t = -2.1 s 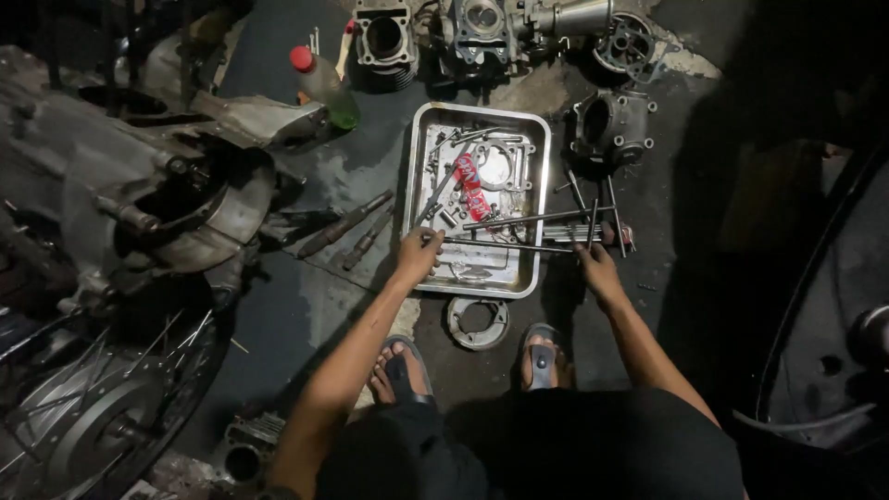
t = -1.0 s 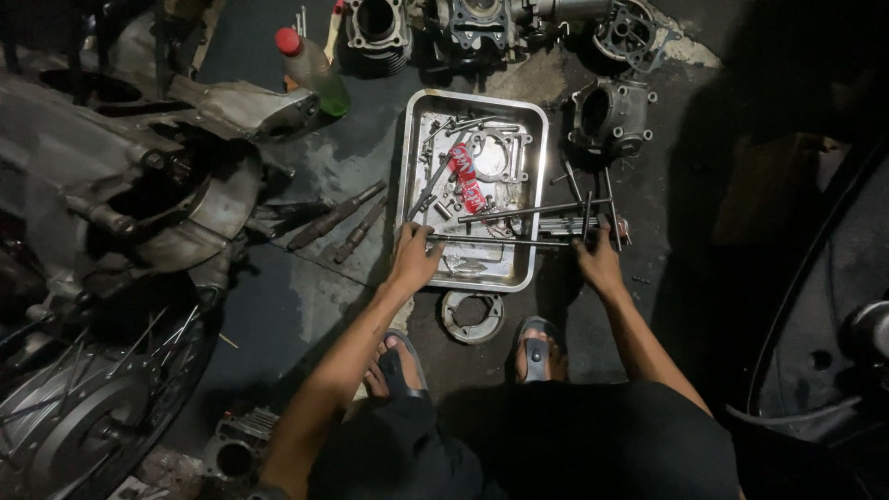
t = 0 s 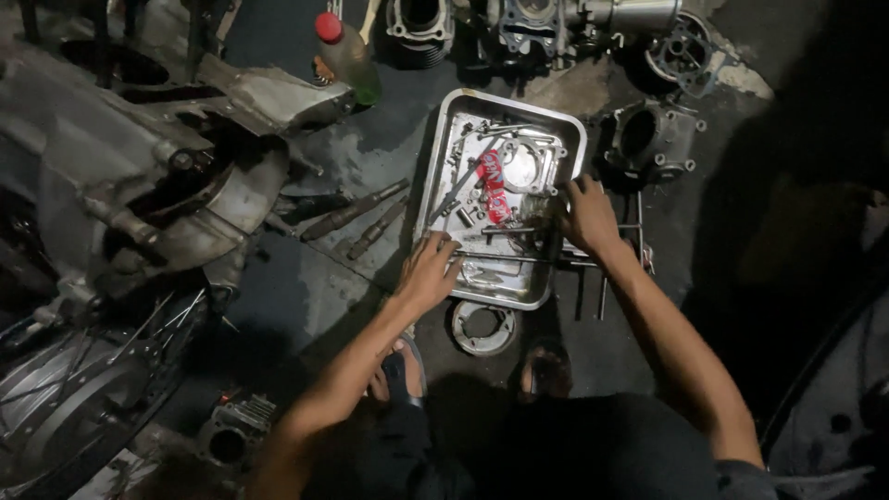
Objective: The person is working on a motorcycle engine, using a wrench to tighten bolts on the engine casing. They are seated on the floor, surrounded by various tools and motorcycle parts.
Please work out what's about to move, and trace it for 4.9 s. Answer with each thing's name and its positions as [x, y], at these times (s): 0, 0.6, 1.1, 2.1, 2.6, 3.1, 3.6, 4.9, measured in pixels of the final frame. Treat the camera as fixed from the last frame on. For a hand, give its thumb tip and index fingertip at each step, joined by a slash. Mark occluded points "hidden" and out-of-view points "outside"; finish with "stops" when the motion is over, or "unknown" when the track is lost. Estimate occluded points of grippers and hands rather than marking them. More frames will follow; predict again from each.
long silver bolt: [533, 135] [525, 136] [518, 137] [465, 243] [481, 249] [445, 236] [403, 217] [310, 147]
left hand: [459, 259]/[456, 248] [443, 259]/[446, 253] [439, 260]/[441, 253] [466, 257]/[465, 243] [477, 259]/[479, 253] [445, 221]/[438, 216] [385, 195]/[397, 187] [316, 163]/[312, 143]
right hand: [559, 211]/[562, 187] [535, 145]/[523, 132] [536, 141]/[527, 125] [471, 237]/[482, 234] [480, 215]/[487, 238] [461, 256]/[462, 243] [458, 244]/[460, 223] [344, 169]/[350, 158]

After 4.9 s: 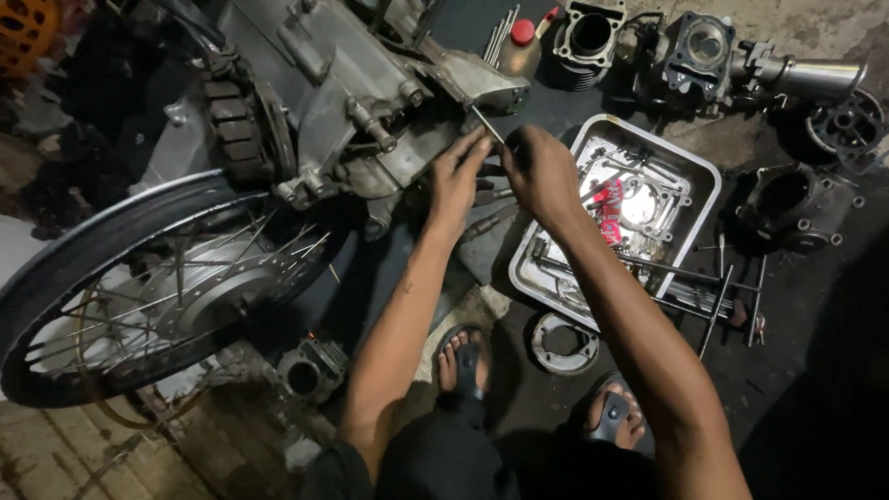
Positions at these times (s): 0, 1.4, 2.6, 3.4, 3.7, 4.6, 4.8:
long silver bolt: [488, 125] [494, 119] [472, 175] [365, 175] [363, 172] [371, 176] [379, 175]
left hand: [486, 140]/[483, 126] [505, 120]/[499, 122] [466, 162]/[464, 156] [377, 185]/[382, 164] [370, 187]/[374, 169] [375, 168]/[388, 156] [374, 171]/[390, 158]
right hand: [505, 152]/[512, 145] [524, 120]/[516, 175] [483, 203]/[484, 200] [383, 193]/[380, 186] [374, 188]/[375, 189] [377, 198]/[390, 189] [383, 190]/[393, 191]

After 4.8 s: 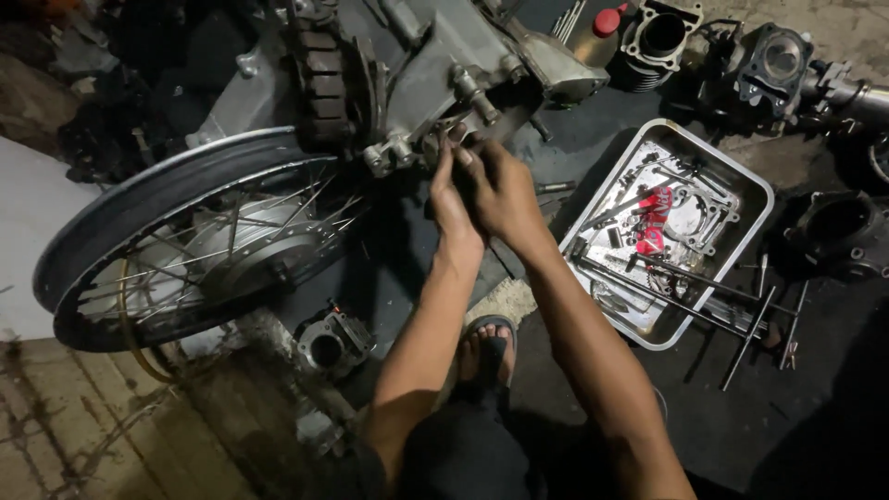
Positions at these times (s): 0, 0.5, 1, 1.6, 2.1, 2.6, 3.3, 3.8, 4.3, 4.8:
left hand: [445, 139]/[460, 129] [445, 146]/[461, 134] [456, 149]/[475, 140] [468, 151]/[477, 143] [440, 174]/[450, 153] [451, 172]/[468, 141] [443, 177]/[458, 140] [439, 180]/[454, 143] [443, 185]/[454, 164] [444, 186]/[451, 168]
right hand: [464, 157]/[469, 161] [459, 160]/[471, 162] [459, 161]/[468, 165] [459, 164]/[464, 164] [474, 147]/[466, 162] [464, 163]/[472, 165] [469, 149]/[462, 180] [475, 152]/[464, 174] [477, 150]/[466, 188] [483, 147]/[469, 191]

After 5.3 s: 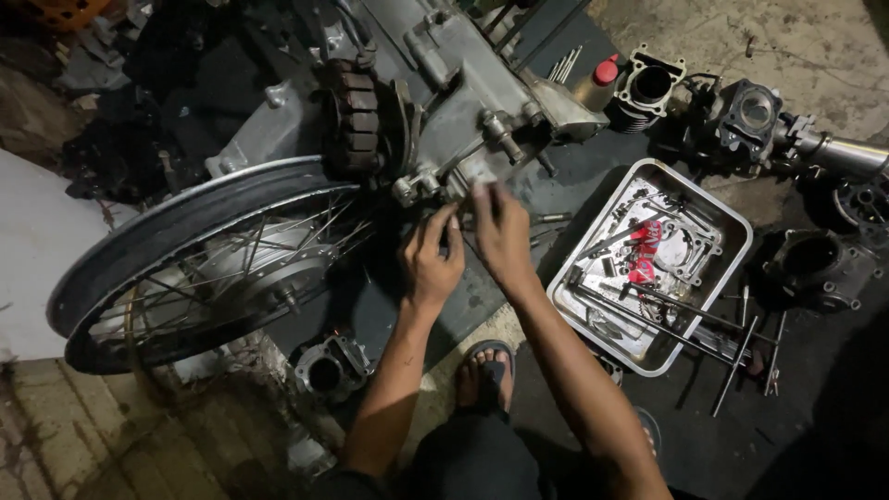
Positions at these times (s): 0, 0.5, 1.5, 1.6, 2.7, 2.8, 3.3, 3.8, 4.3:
right hand: [482, 185]/[476, 202] [458, 196]/[484, 191] [469, 194]/[478, 192] [477, 179]/[470, 207] [479, 175]/[476, 206] [465, 191]/[481, 190] [469, 194]/[477, 190] [474, 184]/[478, 194] [471, 180]/[470, 207]

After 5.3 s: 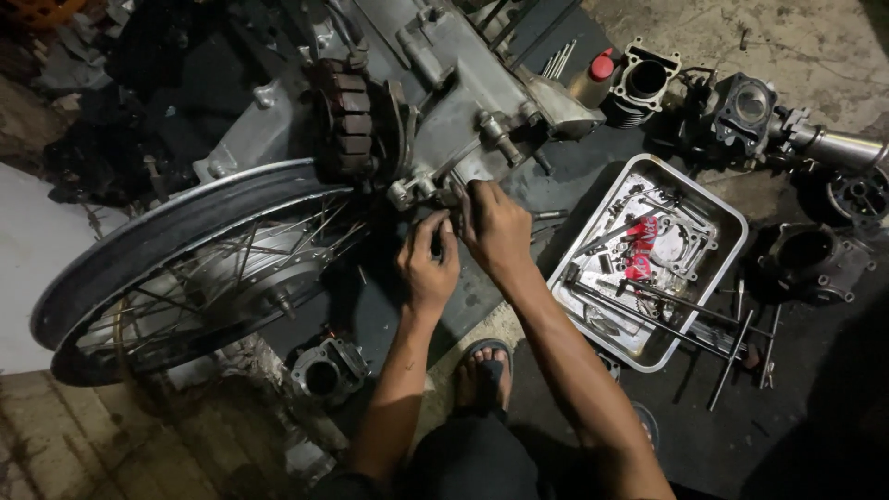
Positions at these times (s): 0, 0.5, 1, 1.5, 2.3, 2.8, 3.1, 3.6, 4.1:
right hand: [462, 193]/[471, 193] [461, 182]/[456, 197] [461, 187]/[467, 188] [450, 192]/[473, 181] [452, 191]/[477, 184] [457, 186]/[478, 187] [473, 176]/[475, 176] [472, 172]/[474, 174] [464, 180]/[477, 194]

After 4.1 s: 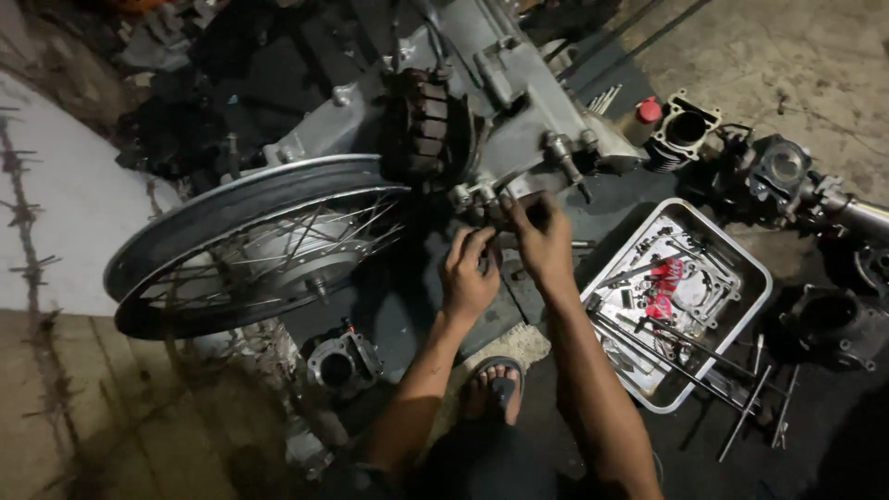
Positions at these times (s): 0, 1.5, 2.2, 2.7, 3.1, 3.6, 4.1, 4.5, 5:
left hand: [487, 243]/[497, 232] [474, 248]/[456, 235] [470, 248]/[459, 236] [469, 268]/[462, 255] [490, 264]/[485, 251] [485, 278]/[485, 266] [488, 276]/[485, 262] [493, 278]/[492, 268] [493, 282]/[481, 264]
right hand: [510, 200]/[518, 215] [502, 196]/[504, 219] [501, 202]/[530, 180] [505, 208]/[523, 190] [517, 203]/[509, 218] [520, 196]/[512, 206] [513, 206]/[516, 200] [498, 211]/[519, 196] [512, 202]/[520, 192]

